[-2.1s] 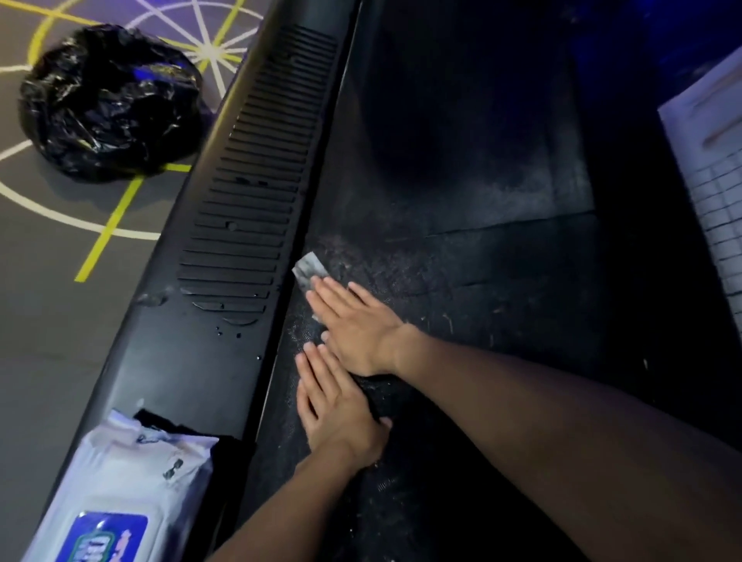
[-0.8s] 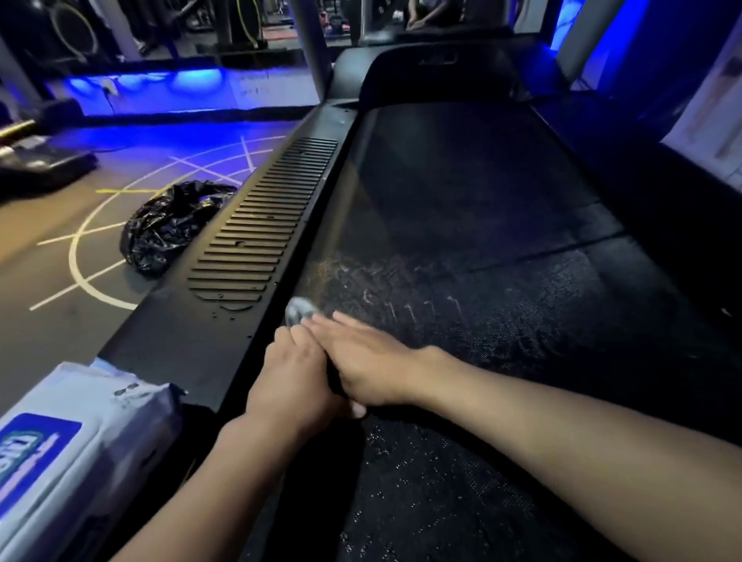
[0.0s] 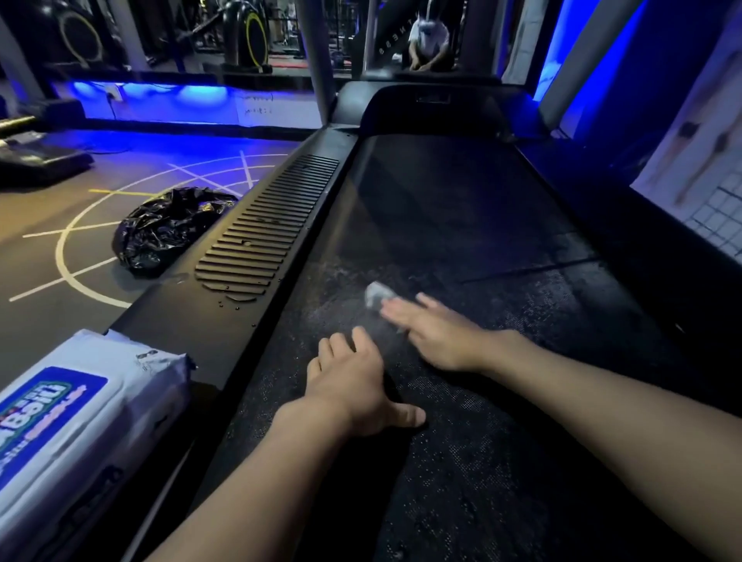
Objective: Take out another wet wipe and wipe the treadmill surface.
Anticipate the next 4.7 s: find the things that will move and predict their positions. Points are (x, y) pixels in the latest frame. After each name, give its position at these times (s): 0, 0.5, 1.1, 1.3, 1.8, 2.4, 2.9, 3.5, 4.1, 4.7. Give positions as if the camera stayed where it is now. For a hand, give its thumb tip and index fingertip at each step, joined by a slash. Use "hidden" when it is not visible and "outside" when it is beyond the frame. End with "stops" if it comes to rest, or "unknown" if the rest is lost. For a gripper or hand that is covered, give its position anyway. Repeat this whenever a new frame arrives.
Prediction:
folded grey-white wet wipe: (379, 297) (404, 297) (454, 292) (467, 291) (486, 312) (585, 307) (626, 332) (601, 345) (545, 344) (495, 332)
left hand: (429, 413)/(358, 331) (439, 402)/(398, 342) (483, 389)/(432, 333) (489, 389)/(452, 335) (522, 397)/(473, 340) (568, 416)/(517, 345) (565, 414)/(538, 367) (552, 510)/(520, 381) (497, 474)/(455, 371) (406, 443)/(377, 372)
right hand: (416, 325)/(381, 295) (433, 335)/(403, 303) (458, 328)/(447, 300) (482, 323)/(465, 296) (511, 350)/(489, 318) (581, 348)/(582, 314) (627, 378)/(623, 340) (590, 399)/(589, 355) (530, 401)/(533, 350) (489, 382)/(490, 334)

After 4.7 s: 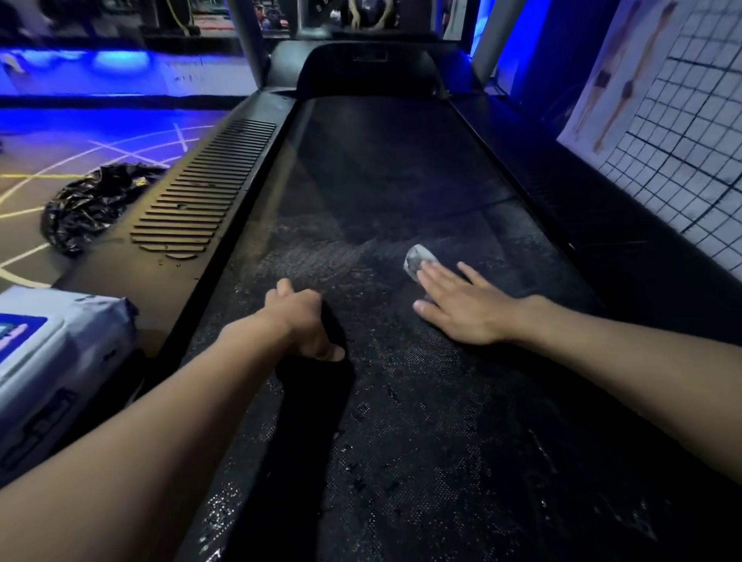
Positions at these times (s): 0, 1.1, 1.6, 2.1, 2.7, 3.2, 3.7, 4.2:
folded grey-white wet wipe: (419, 262) (276, 293) (259, 264) hidden hidden (270, 313) (302, 369) (348, 334)
left hand: (345, 360)/(320, 309) (278, 370)/(238, 322) (245, 380)/(233, 353) (204, 384)/(204, 386) (195, 400)/(190, 407) (208, 392)/(209, 395) (266, 380)/(258, 388) (306, 358)/(316, 359)
right hand: (413, 304)/(418, 267) (284, 346)/(282, 302) (260, 297)/(262, 270) (228, 347)/(207, 315) (229, 416)/(201, 392) (298, 360)/(281, 322) (334, 449)/(306, 389) (384, 391)/(360, 342)

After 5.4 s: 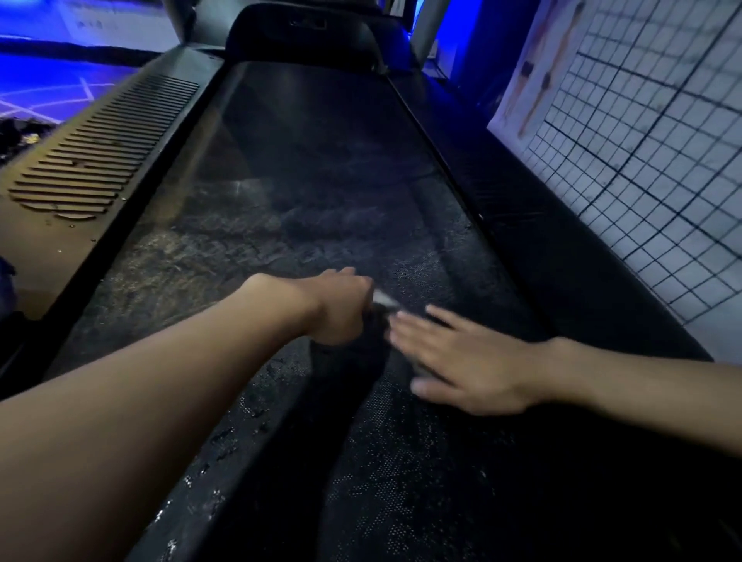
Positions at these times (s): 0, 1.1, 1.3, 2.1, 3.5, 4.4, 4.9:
folded grey-white wet wipe: (384, 302) (492, 323) (502, 336) (468, 342) (310, 362) (138, 397) (89, 370)
left hand: (357, 313)/(360, 309) (454, 388)/(463, 370) (481, 496)/(502, 432) (437, 534)/(456, 466) (240, 499)/(249, 459) (94, 540)/(95, 506) (57, 532)/(31, 524)
right hand: (411, 380)/(386, 325) (506, 394)/(497, 330) (508, 410)/(497, 345) (481, 416)/(461, 353) (330, 449)/(302, 371) (155, 494)/(147, 405) (109, 443)/(106, 372)

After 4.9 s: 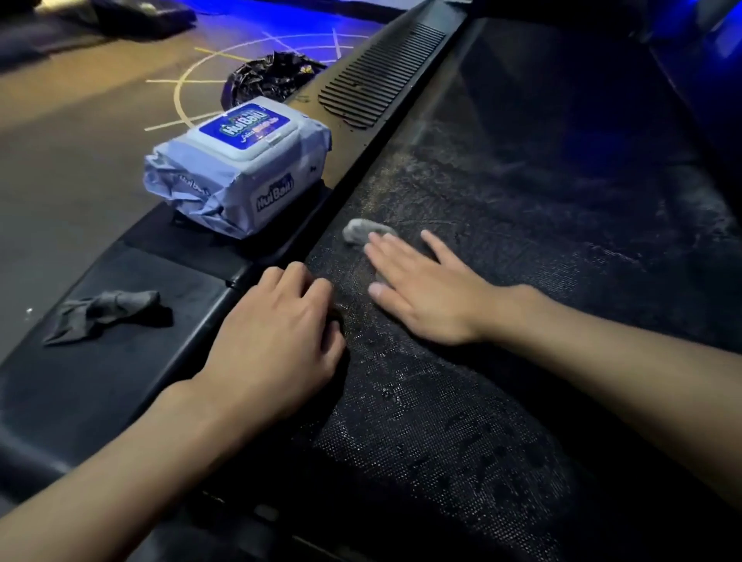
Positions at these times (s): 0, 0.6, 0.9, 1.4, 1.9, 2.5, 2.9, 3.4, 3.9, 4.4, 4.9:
folded grey-white wet wipe: (365, 232) (349, 264) (347, 258) (337, 247) (330, 254) (338, 331) (375, 283) (431, 330) (475, 327) (533, 361) (619, 408)
left hand: (338, 326)/(317, 316) (311, 308)/(302, 293) (315, 303)/(304, 293) (314, 317)/(304, 306) (303, 323)/(300, 323) (312, 339)/(304, 339) (340, 353)/(329, 352) (409, 430)/(399, 443) (457, 437)/(438, 445) (508, 462)/(493, 460) (589, 492)/(570, 475)
right hand: (368, 287)/(367, 240) (368, 265)/(334, 214) (344, 279)/(335, 234) (343, 271)/(336, 245) (348, 269)/(324, 237) (370, 333)/(319, 307) (415, 304)/(367, 277) (438, 395)/(394, 353) (488, 379)/(464, 320) (558, 410)/(517, 344) (632, 516)/(574, 422)

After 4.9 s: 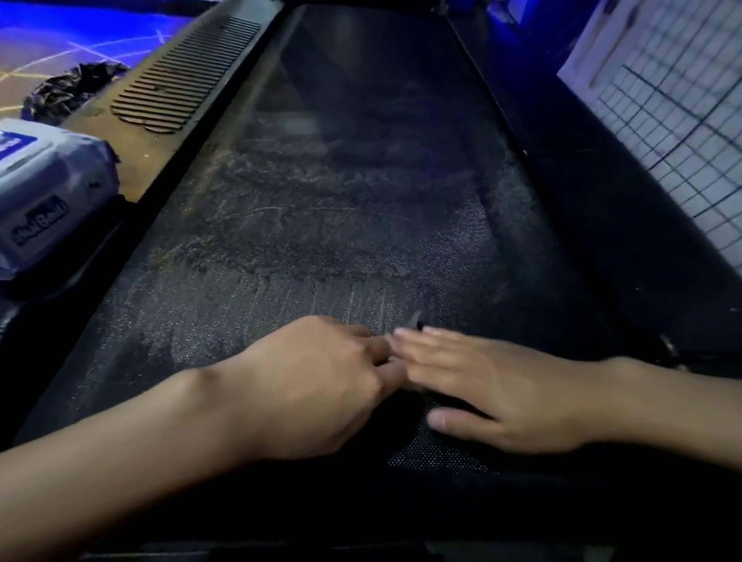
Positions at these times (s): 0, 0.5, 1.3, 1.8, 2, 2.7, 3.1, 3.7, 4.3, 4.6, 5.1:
folded grey-white wet wipe: (412, 327) (461, 299) (575, 364) (560, 370) (516, 398) (424, 376) (357, 439) (265, 398) (177, 372) (127, 362) (85, 358)
left hand: (379, 401)/(380, 393) (433, 426)/(416, 416) (510, 491)/(499, 446) (496, 502)/(488, 461) (462, 491)/(460, 453) (368, 431)/(365, 420) (298, 408)/(301, 409) (206, 399)/(235, 403) (60, 397)/(92, 417) (8, 418)/(45, 428) (53, 413)/(81, 427)
right hand: (427, 407)/(388, 350) (477, 345)/(454, 286) (571, 428)/(571, 345) (553, 431)/(551, 356) (532, 465)/(517, 378) (441, 446)/(420, 363) (386, 491)/(348, 404) (280, 454)/(258, 372) (185, 425)/(171, 347) (125, 409)/(123, 335) (84, 393)/(75, 337)

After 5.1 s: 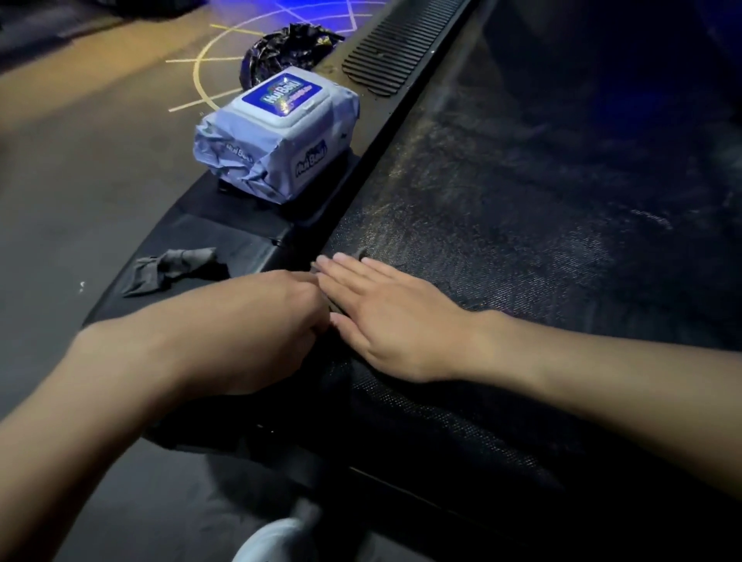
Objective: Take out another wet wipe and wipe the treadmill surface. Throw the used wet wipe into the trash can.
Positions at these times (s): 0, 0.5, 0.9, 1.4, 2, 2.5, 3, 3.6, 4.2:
folded grey-white wet wipe: (325, 284) (648, 351) outside (617, 505) (375, 323) (460, 328) outside (393, 310) (253, 223)
left hand: (317, 322)/(324, 340) (528, 356)/(533, 344) (628, 425)/(608, 401) (579, 407)/(607, 392) (395, 283)/(374, 308) (488, 274)/(461, 306) (696, 402)/(633, 389) (378, 237)/(420, 230) (192, 288)/(193, 238)
right hand: (326, 313)/(316, 263) (650, 391)/(638, 319) outside outside/(623, 484) (322, 443)/(299, 353) (436, 425)/(422, 361) outside (389, 321)/(386, 309) (259, 241)/(234, 197)

